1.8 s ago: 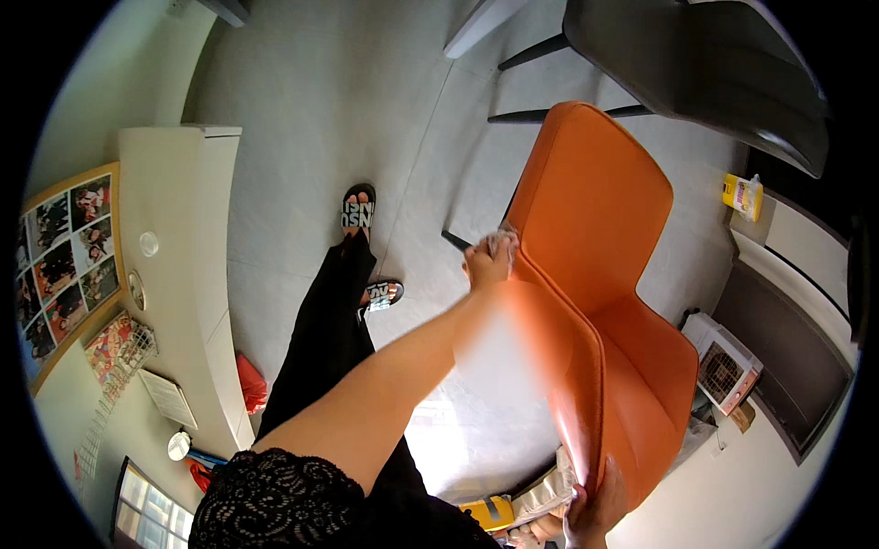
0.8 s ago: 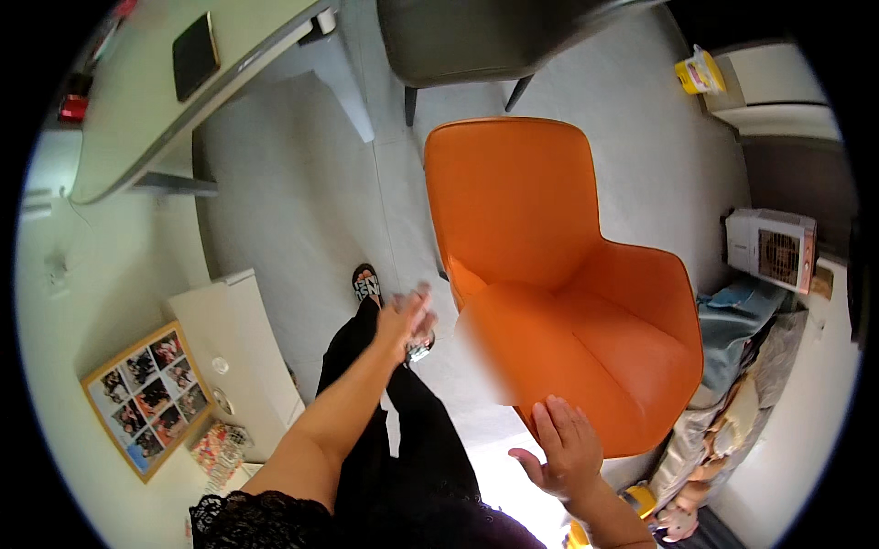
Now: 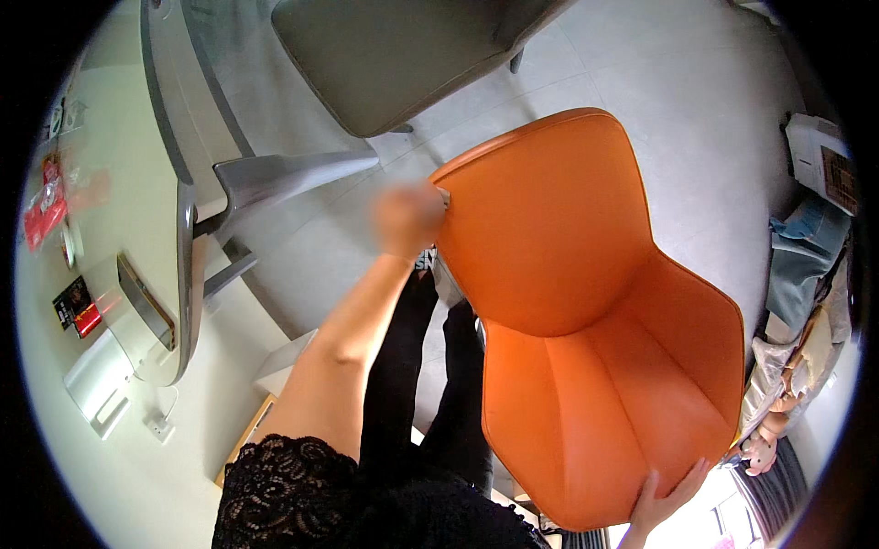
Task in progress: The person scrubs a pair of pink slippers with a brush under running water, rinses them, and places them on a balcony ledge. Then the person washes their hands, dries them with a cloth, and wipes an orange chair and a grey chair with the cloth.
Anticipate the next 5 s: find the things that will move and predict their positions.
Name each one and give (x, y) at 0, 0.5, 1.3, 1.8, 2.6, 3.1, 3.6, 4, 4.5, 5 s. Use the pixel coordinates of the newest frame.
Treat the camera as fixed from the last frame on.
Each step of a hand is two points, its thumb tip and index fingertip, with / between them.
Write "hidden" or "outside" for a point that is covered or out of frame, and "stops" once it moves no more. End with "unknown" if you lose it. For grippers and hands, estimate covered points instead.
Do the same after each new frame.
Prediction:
grey patterned cloth: (437, 202) (498, 206) (586, 217) (609, 242) (640, 253) (496, 298) (614, 290) (494, 317) (552, 308) (587, 285)
left hand: (434, 201)/(430, 194) (434, 211)/(436, 208) (579, 225)/(581, 214) (604, 258)/(607, 249) (636, 260)/(634, 252) (500, 332)/(499, 321) (600, 302)/(611, 295) (498, 319)/(501, 307) (549, 336)/(554, 332) (575, 298)/(587, 287)
right hand: (658, 472)/(702, 460) (656, 474)/(699, 458) (646, 483)/(687, 464) (652, 480)/(689, 461) (652, 489)/(686, 467) (652, 488)/(686, 468) (651, 491)/(683, 471) (650, 496)/(683, 473) (631, 480)/(665, 456) (607, 437)/(626, 393)

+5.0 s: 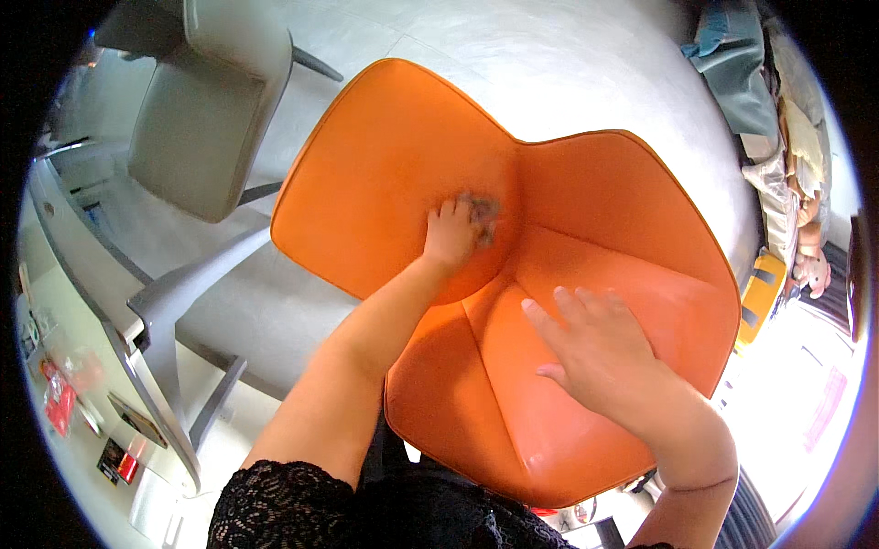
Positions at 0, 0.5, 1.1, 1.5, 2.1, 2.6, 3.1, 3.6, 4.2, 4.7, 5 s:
grey patterned cloth: (479, 217) (442, 167) (488, 202) (427, 120) (408, 165) (453, 233) (648, 407) (659, 371) (604, 253) (552, 180) (705, 219)
left hand: (474, 237)/(482, 219) (445, 187)/(445, 175) (496, 204)/(482, 195) (445, 132)/(436, 127) (406, 157)/(403, 154) (452, 216)/(448, 214) (623, 407)/(651, 385) (646, 367)/(646, 352) (630, 255)/(615, 244) (566, 159)/(556, 154) (696, 216)/(680, 193)
right hand: (545, 368)/(535, 304) (538, 387)/(519, 321) (543, 405)/(516, 339) (534, 407)/(510, 337) (538, 395)/(514, 321) (563, 361)/(539, 297) (696, 394)/(716, 353) (716, 387)/(735, 347) (725, 391)/(738, 345) (721, 397)/(732, 351) (723, 397)/(731, 350)

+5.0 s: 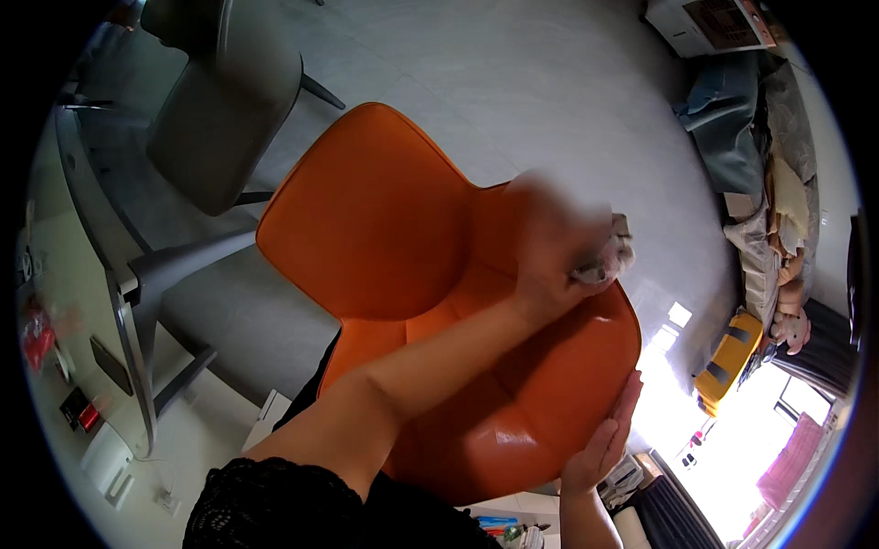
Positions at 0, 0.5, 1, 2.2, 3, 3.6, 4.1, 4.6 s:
grey patterned cloth: (607, 254) (501, 212) (469, 250) (392, 318) (464, 256) (434, 305) (468, 326) (520, 448)
left hand: (598, 251)/(580, 230) (517, 213)/(506, 205) (478, 265)/(464, 251) (385, 329)/(399, 318) (470, 259)/(457, 261) (441, 298)/(433, 299) (458, 329)/(456, 328) (500, 461)/(508, 451)

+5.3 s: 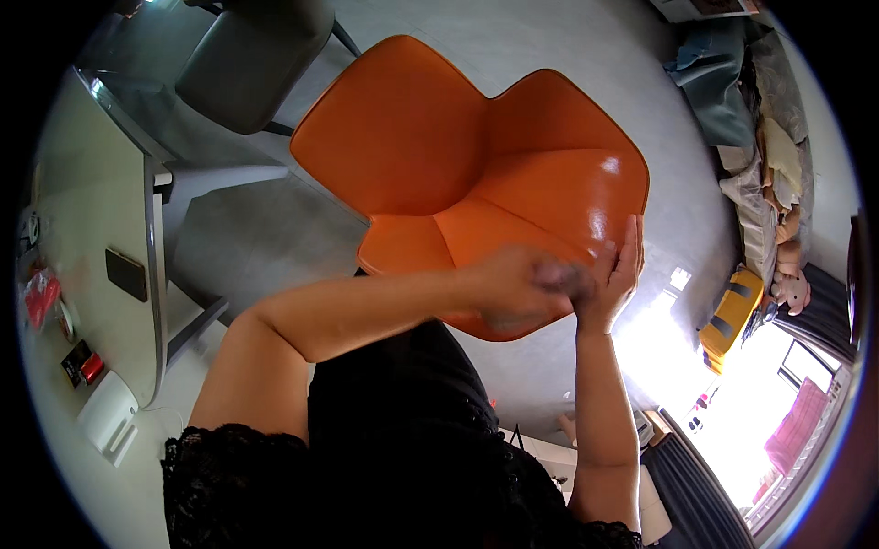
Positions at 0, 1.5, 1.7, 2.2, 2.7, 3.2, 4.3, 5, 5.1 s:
grey patterned cloth: (563, 279) (514, 270) (405, 219) (434, 244) (368, 211) (341, 156) (345, 197) (411, 187) (391, 188)
left hand: (558, 300)/(557, 289) (513, 299)/(512, 291) (411, 221)/(410, 216) (459, 235)/(452, 237) (371, 220)/(372, 212) (345, 160)/(339, 151) (334, 191)/(338, 195) (427, 215)/(431, 211) (409, 215)/(415, 210)
right hand: (613, 243)/(630, 218) (615, 251)/(627, 219) (615, 249)/(626, 217) (618, 252)/(625, 222) (616, 258)/(621, 228) (619, 256)/(622, 232) (622, 256)/(623, 235) (618, 258)/(620, 238) (614, 259)/(615, 236)

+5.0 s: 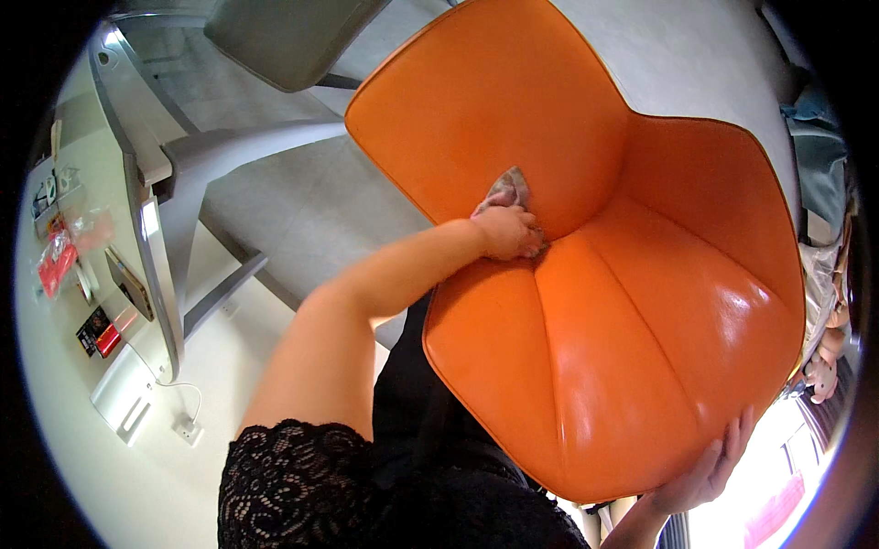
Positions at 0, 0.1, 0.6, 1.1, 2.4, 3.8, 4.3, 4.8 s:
orange chair: (580, 236) (580, 236) (580, 236) (580, 236) (580, 236) (547, 264) (424, 346) (422, 350)
grey patterned cloth: (510, 203) (484, 199) (481, 243) (509, 351) outside (774, 351) (621, 434) (568, 428)
left hand: (523, 248)/(528, 241) (501, 242)/(509, 235) (489, 255)/(484, 246) (512, 364)/(506, 354) outside (444, 420)/(437, 381) (370, 471)/(364, 443) (371, 461)/(365, 444)
right hand: (722, 446)/(736, 417) (720, 449)/(734, 418) (719, 439)/(730, 412) (721, 436)/(732, 415) outside (740, 328)/(730, 303) (554, 422)/(554, 395) (519, 423)/(518, 399)

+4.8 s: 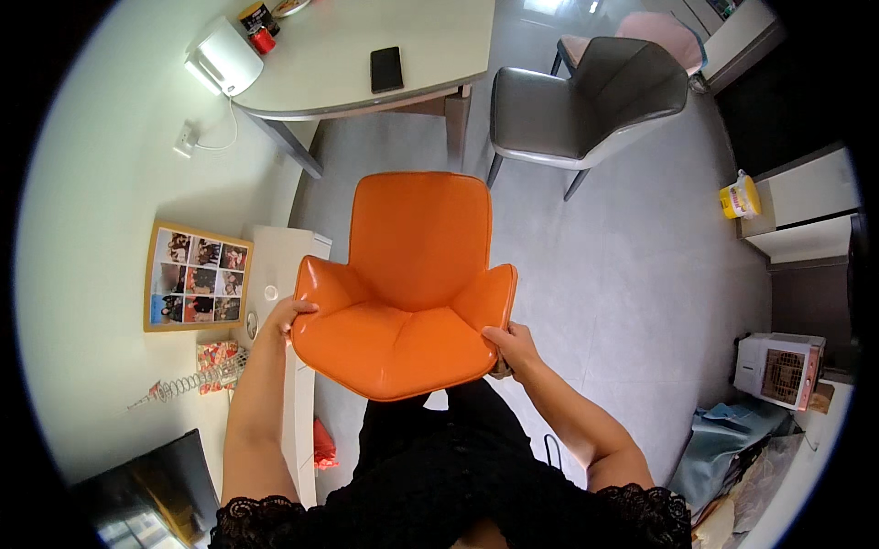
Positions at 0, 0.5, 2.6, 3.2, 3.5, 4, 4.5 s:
orange chair: (409, 295) (420, 300) (438, 268) stops
grey patterned cloth: (500, 366) (529, 362) (499, 283) (459, 313) (454, 314) (460, 296) (473, 287)
left hand: (315, 307)/(318, 298) (451, 371)/(430, 333) (471, 305)/(462, 297) (460, 309)/(459, 299) (451, 329)/(454, 321) (465, 406)/(457, 414) (478, 406)/(468, 413)
right hand: (488, 330)/(484, 330) (527, 332)/(523, 323) (497, 287)/(500, 292) (467, 313)/(462, 316) (462, 307)/(454, 309) (464, 301)/(453, 303) (482, 291)/(473, 293)

